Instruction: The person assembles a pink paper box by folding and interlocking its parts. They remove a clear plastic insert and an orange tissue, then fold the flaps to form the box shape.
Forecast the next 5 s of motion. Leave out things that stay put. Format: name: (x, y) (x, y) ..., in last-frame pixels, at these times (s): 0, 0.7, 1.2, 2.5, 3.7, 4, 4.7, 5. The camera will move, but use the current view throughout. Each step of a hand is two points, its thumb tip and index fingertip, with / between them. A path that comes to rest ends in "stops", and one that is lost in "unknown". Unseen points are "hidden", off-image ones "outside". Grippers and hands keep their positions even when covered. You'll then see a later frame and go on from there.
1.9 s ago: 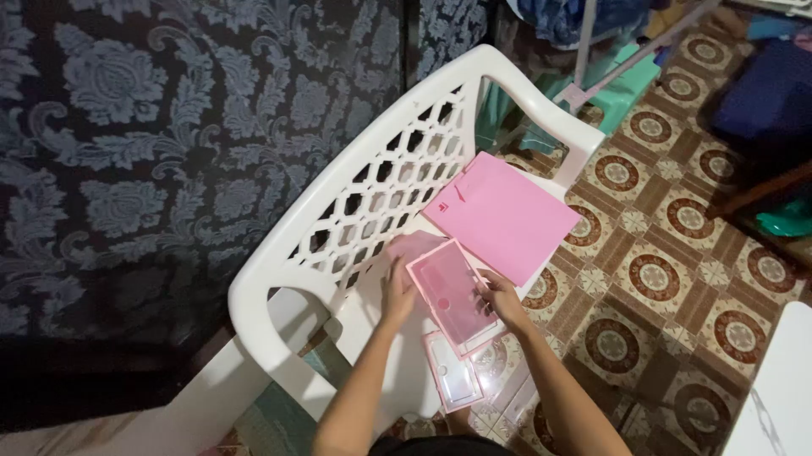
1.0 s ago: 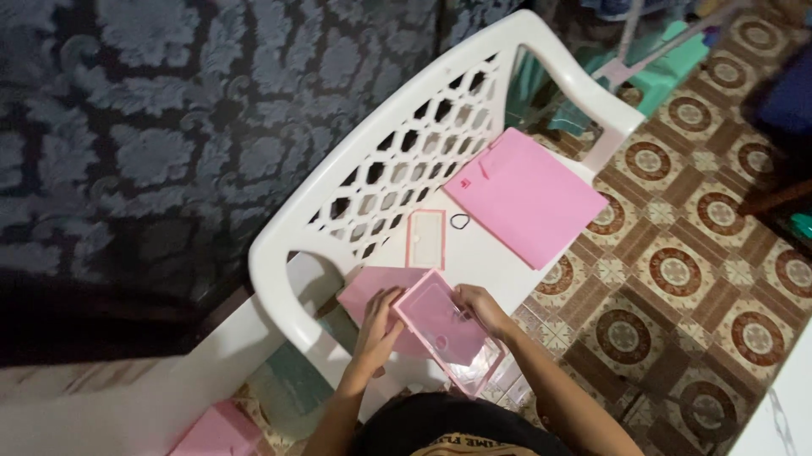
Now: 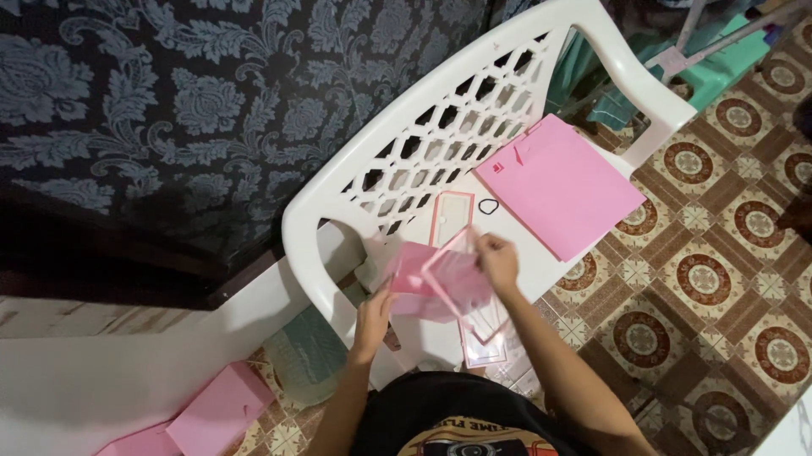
pink foldable box: (429, 281) (420, 261) (415, 263) (398, 256) (415, 276) stops
clear plastic panel with pink frame: (467, 285) (514, 282) (489, 282) (483, 286) (460, 301) stops
left hand: (392, 295)/(389, 272) (421, 307)/(413, 275) (430, 301)/(422, 278) (402, 260)/(402, 259) (395, 275)/(388, 257) (404, 298)/(388, 265) (386, 282)/(376, 266) (390, 277)/(388, 274)
right hand: (477, 235)/(476, 254) (540, 265)/(536, 266) (517, 262)/(512, 261) (506, 275)/(504, 271) (431, 315)/(428, 254) (433, 314)/(432, 252) (446, 297)/(453, 267) (452, 272)/(457, 261)

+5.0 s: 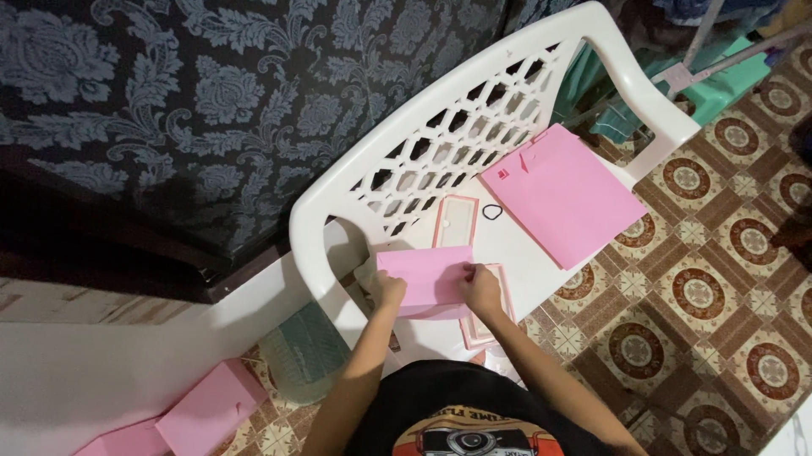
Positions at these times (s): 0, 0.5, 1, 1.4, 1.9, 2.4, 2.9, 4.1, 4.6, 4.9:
pink foldable box: (425, 279) (424, 276) (421, 275) (421, 271) (424, 275) (425, 275) (419, 270) (424, 262) stops
left hand: (398, 281)/(395, 277) (395, 279)/(381, 269) (394, 268)/(383, 266) (386, 257)/(384, 259) (381, 254)/(385, 261) (383, 258)/(384, 261) (392, 262)/(382, 261) (389, 270)/(391, 270) (392, 273)/(396, 275) (395, 272)/(395, 275)
right hand: (463, 278)/(468, 268) (452, 264)/(450, 263) (460, 263)/(456, 261) (461, 255)/(451, 251) (454, 258)/(458, 267) (456, 261)/(454, 268) (434, 259)/(430, 262) (414, 264)/(411, 267) (421, 265)/(425, 268) (415, 266)/(426, 268)

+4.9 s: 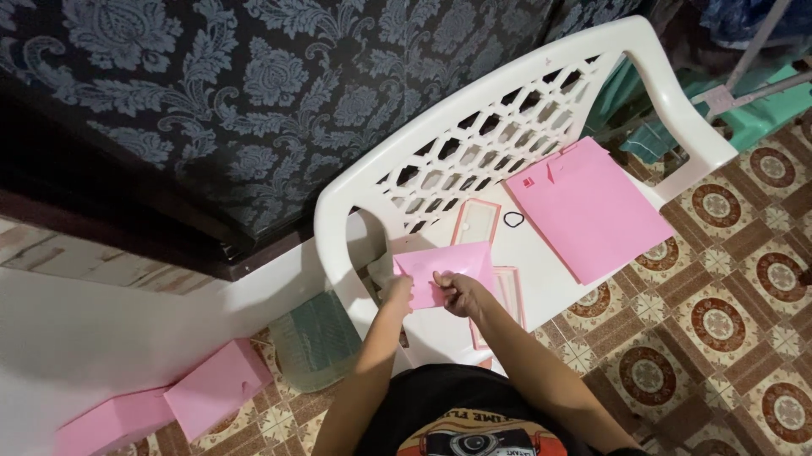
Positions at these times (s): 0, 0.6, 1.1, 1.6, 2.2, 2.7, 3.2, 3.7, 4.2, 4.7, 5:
pink foldable box: (443, 271) (449, 264) (438, 260) (453, 267) (491, 260) (490, 263) (481, 299) (484, 295) (494, 291) (513, 316) (513, 309)
left hand: (412, 277)/(412, 279) (434, 287)/(417, 262) (431, 277)/(429, 276) (411, 259)/(427, 266) (462, 263)/(479, 247) (440, 227)/(456, 203) (424, 218)/(435, 202) (428, 217)/(432, 199) (433, 214)/(439, 197) (474, 212)/(485, 204) (477, 188)/(486, 178)
right hand: (434, 273)/(446, 276) (444, 254)/(439, 255) (457, 268)/(451, 240) (492, 259)/(488, 256) (540, 269)/(534, 263) (550, 286)/(553, 283) (528, 309)/(619, 276) (593, 323)/(581, 315) (558, 344)/(546, 339) (523, 354)/(525, 332) (544, 408)/(583, 359)

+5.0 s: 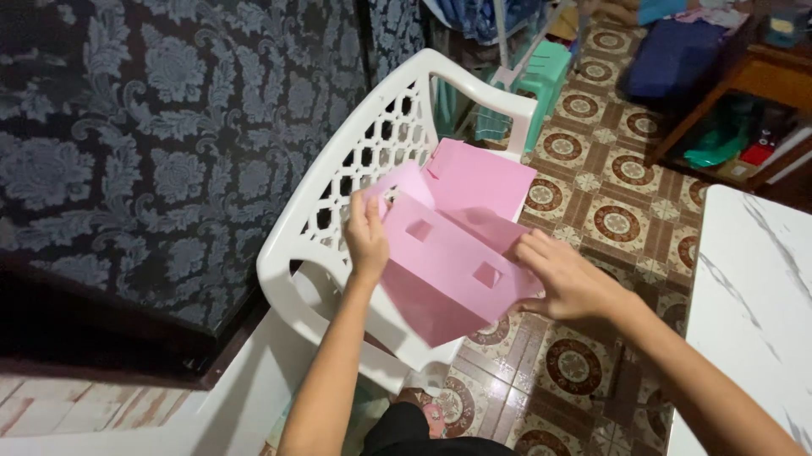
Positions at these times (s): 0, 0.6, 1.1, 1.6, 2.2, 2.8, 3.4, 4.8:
pink foldable box: (447, 263) (440, 261) (464, 240) (456, 233) (448, 251) (426, 237) (453, 205) (501, 200)
left hand: (373, 200)/(375, 191) (352, 194)/(359, 189) (409, 270)/(403, 244) (389, 251)/(383, 240) (377, 250)/(377, 245) (362, 244)/(363, 239) (379, 278)/(378, 254) (433, 251)/(412, 216)
right hand: (510, 316)/(508, 265) (518, 271)/(541, 232) (546, 230)/(544, 227) (541, 247)/(535, 244) (547, 232)/(534, 232) (522, 257)/(516, 260) (521, 269)/(522, 259) (543, 265)/(517, 257)

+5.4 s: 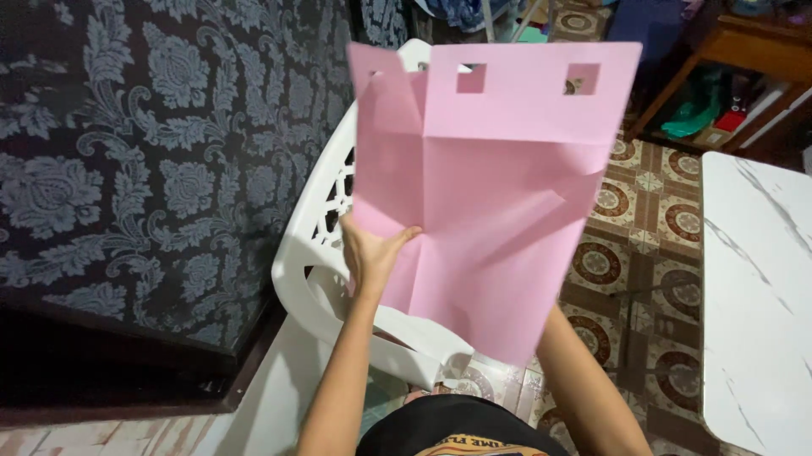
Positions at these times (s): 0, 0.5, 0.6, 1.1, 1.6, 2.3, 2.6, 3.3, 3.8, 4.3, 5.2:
pink foldable box: (480, 196) (455, 187) (458, 191) (460, 211) (457, 208) (467, 229) (464, 227) (434, 249) (432, 232) (460, 227) (469, 230)
left hand: (419, 230)/(352, 216) (409, 232)/(348, 232) (412, 237)/(352, 235) (383, 220)/(373, 212) (376, 201)/(368, 195) (387, 221)/(380, 200) (377, 204)/(378, 202) (386, 215)/(385, 209) (393, 213)/(393, 205) (424, 232)/(423, 214) (437, 238)/(457, 229)
right hand: (559, 221)/(526, 216) (625, 187)/(533, 171) (572, 178)/(531, 188) (558, 177)/(539, 200) (561, 170)/(540, 168) (562, 172)/(557, 171) (556, 174)/(560, 182) (474, 168)/(489, 174) (462, 173)/(484, 123) (479, 195)/(468, 194) (495, 225)/(502, 187)

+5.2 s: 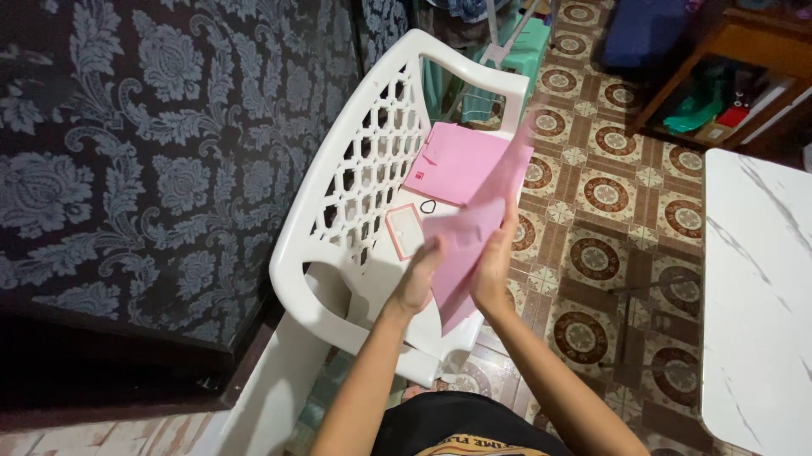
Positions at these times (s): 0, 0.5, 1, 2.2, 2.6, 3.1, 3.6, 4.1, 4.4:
pink foldable box: (475, 234) (486, 223) (497, 219) (457, 221) (404, 216) (391, 239) (423, 183) (418, 189) (420, 201)
left hand: (442, 241)/(463, 232) (509, 287)/(481, 196) (509, 252)/(432, 192) (455, 256)/(439, 231) (400, 232)/(372, 216) (371, 244)/(396, 228) (392, 269)/(385, 253) (367, 258)/(367, 246) (371, 261)/(372, 254)
right hand: (501, 231)/(509, 191) (502, 251)/(473, 228) (499, 242)/(486, 224) (487, 233)/(474, 229) (461, 252)/(484, 229) (484, 244)/(486, 224) (513, 222)/(516, 205) (514, 243)/(507, 230) (516, 258)/(510, 255)

